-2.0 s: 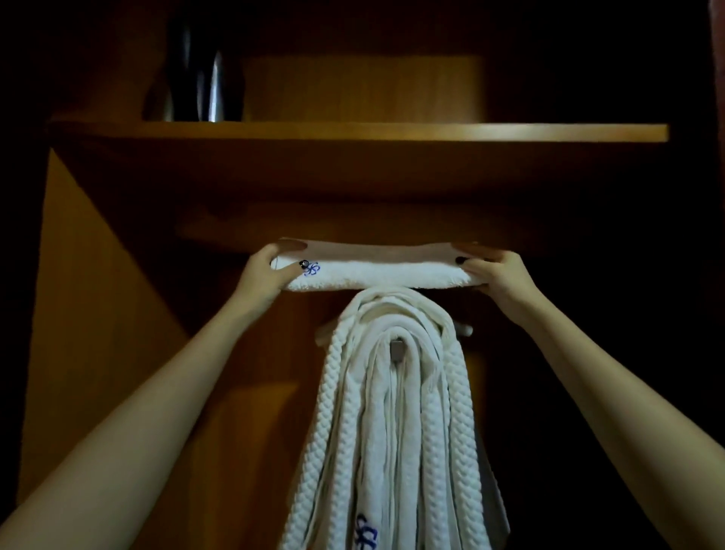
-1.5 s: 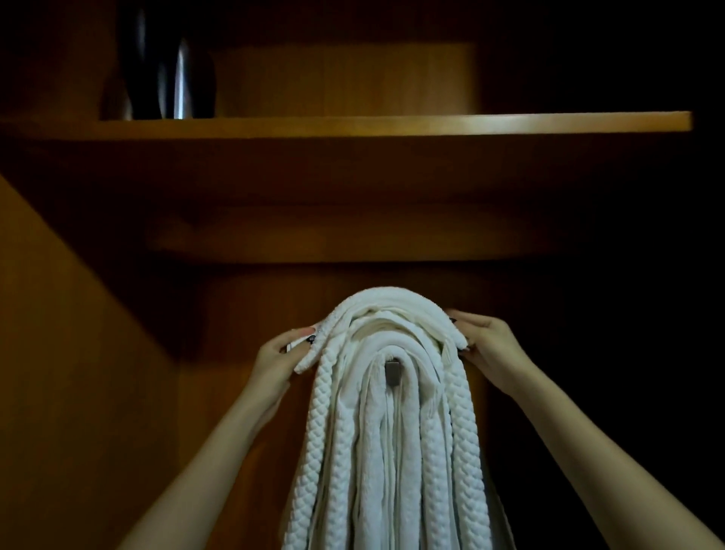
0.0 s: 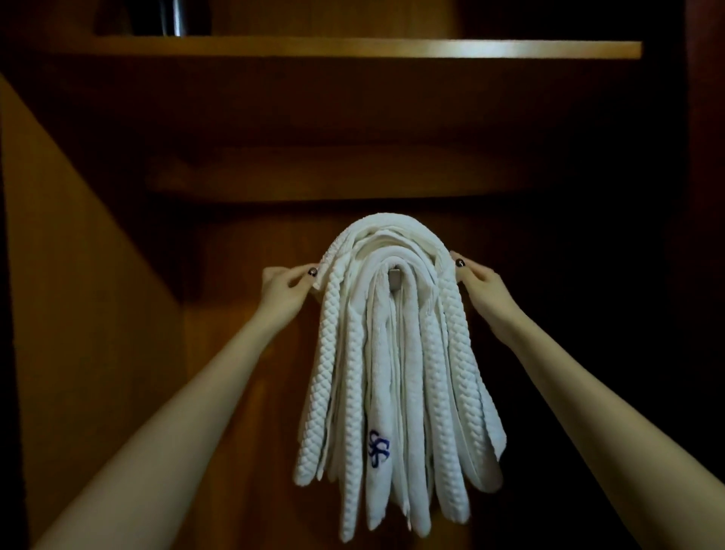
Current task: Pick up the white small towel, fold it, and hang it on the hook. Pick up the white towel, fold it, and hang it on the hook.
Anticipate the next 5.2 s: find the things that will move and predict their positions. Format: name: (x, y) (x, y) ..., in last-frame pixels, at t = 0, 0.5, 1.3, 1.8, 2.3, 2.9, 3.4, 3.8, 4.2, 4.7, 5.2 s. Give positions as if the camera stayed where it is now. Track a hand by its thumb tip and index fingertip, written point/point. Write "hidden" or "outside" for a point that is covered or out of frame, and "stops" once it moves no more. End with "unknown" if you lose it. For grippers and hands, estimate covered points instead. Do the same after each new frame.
left hand: (309, 272)/(314, 264) (409, 452)/(404, 398) unknown
right hand: (453, 264)/(440, 256) (565, 476)/(556, 426) unknown

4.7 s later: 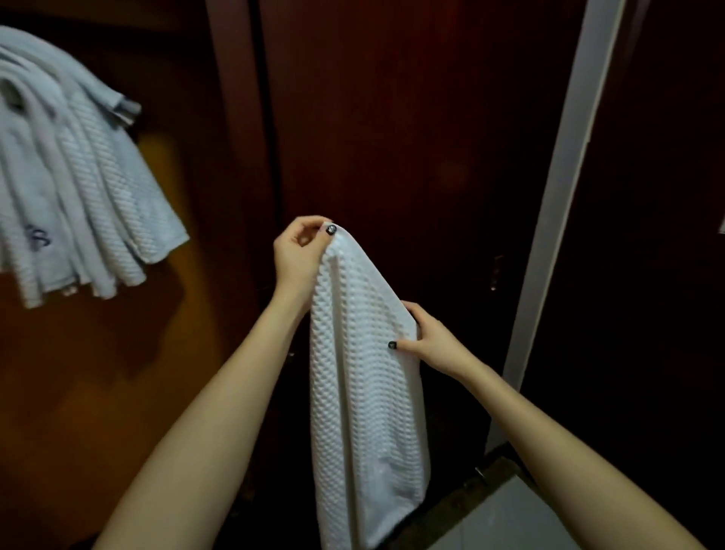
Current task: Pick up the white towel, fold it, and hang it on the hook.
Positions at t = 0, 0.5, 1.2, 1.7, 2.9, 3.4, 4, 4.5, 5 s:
white waffle-textured towel: (368, 397) (269, 389) (184, 445) (176, 454) (179, 461) (188, 469) (216, 456) (208, 459) (207, 463)
left hand: (330, 229)/(330, 224) (136, 241)/(128, 241) (67, 298)/(51, 287) (53, 331)/(70, 320) (118, 359)/(85, 342) (115, 378)/(94, 358) (124, 399)/(76, 349) (57, 352)/(98, 354) (90, 365)/(95, 360)
right hand: (385, 341)/(389, 303) (352, 348)/(349, 321) (127, 294)/(108, 295) (113, 314)/(114, 314) (127, 340)/(126, 332) (127, 356)/(121, 358) (127, 340)/(120, 340) (148, 346)/(134, 342) (145, 353)/(135, 347)

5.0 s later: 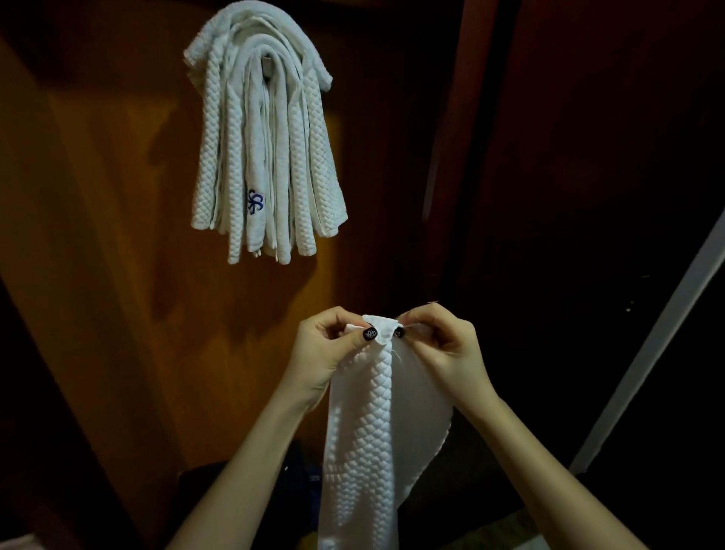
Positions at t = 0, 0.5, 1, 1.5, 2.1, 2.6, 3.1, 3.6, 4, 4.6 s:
white waffle-textured towel: (376, 437) (361, 437) (357, 426) (390, 435) (373, 417) (355, 400) (403, 427) (387, 452) (386, 457) (387, 444)
left hand: (375, 334)/(370, 329) (365, 326)/(353, 321) (360, 301)/(349, 297) (344, 316)/(346, 302) (347, 256)/(342, 254) (278, 234)/(273, 236) (305, 273)/(308, 265) (334, 314)/(335, 308) (378, 320)/(380, 307) (388, 306)/(385, 293)
right hand: (403, 330)/(399, 322) (449, 284)/(454, 291) (366, 316)/(378, 319) (381, 311)/(390, 318) (417, 334)/(438, 332) (446, 289)/(470, 301) (490, 282)/(486, 285) (459, 335)/(445, 331) (426, 318)/(422, 324) (403, 306)/(411, 308)

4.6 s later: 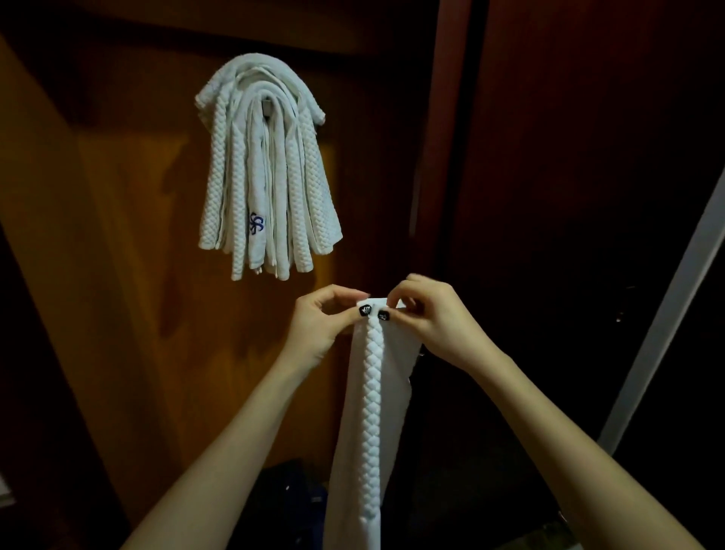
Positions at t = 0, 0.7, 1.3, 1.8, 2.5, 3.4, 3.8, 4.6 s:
white waffle-textured towel: (369, 431) (350, 412) (342, 371) (340, 356) (358, 371) (395, 317) (419, 311) (370, 259)
left hand: (370, 309)/(367, 297) (348, 300)/(346, 272) (305, 248)/(294, 218) (314, 236)/(322, 217) (340, 233)/(359, 219) (382, 154)/(386, 130) (397, 172)/(398, 133) (267, 128)/(240, 92)
right hand: (382, 309)/(390, 311) (350, 285)/(358, 287) (360, 244)/(375, 246) (361, 222)/(364, 199) (381, 199)/(392, 162) (409, 225)/(402, 200) (423, 227)/(419, 200) (391, 242)/(379, 227)

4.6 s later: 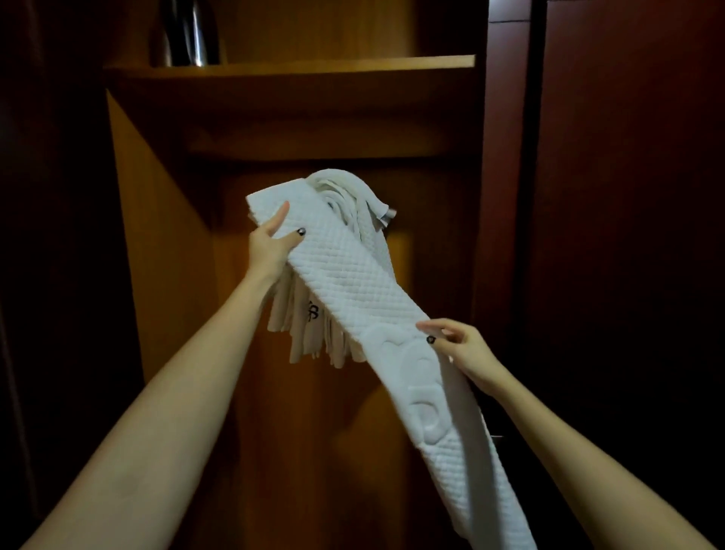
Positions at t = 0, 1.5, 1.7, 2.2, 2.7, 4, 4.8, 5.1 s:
white waffle-textured towel: (402, 363) (325, 148) (334, 158) (330, 156) (324, 156) (320, 145) (327, 153) (329, 156)
left hand: (304, 233)/(288, 206) (245, 190)/(237, 177) (260, 209)/(263, 199) (276, 189)/(280, 177) (312, 176)/(316, 149) (324, 156)/(331, 141) (296, 166)/(309, 161) (301, 173)/(305, 180)
right hand: (433, 344)/(417, 326) (362, 152)/(354, 146) (368, 172)/(359, 169) (382, 191)/(381, 176) (357, 191)/(350, 154) (345, 162)/(336, 147) (387, 177)/(364, 176) (381, 194)/(368, 189)

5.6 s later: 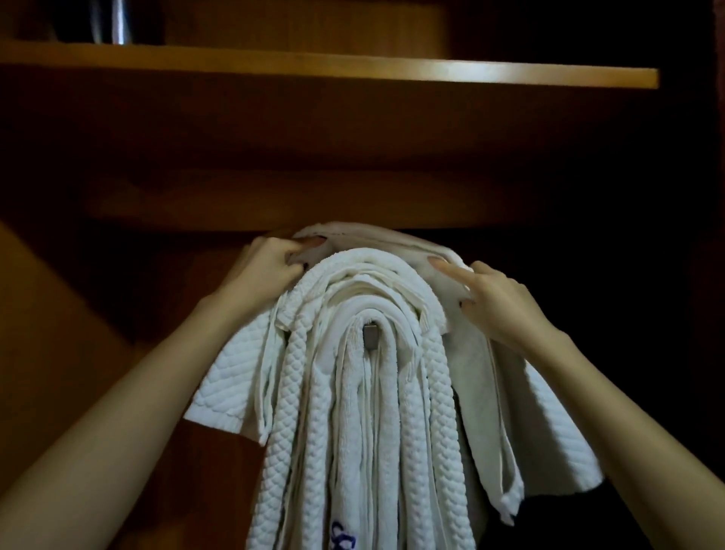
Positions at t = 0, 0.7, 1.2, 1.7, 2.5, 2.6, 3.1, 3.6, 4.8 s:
white waffle-textured towel: (374, 237) (406, 252) (429, 273) (483, 448) (483, 448) (483, 448) (483, 448) hidden hidden
left hand: (304, 263)/(300, 279) (294, 294)/(301, 282) (262, 307)/(284, 286) (288, 267)/(285, 253) (275, 345)/(282, 323) (267, 401)/(274, 365) outside unknown
right hand: (466, 289)/(433, 247) (449, 283)/(416, 256) (457, 284)/(449, 245) (450, 264)/(425, 267) (451, 333)/(436, 323) (466, 403)/(467, 371) outside unknown

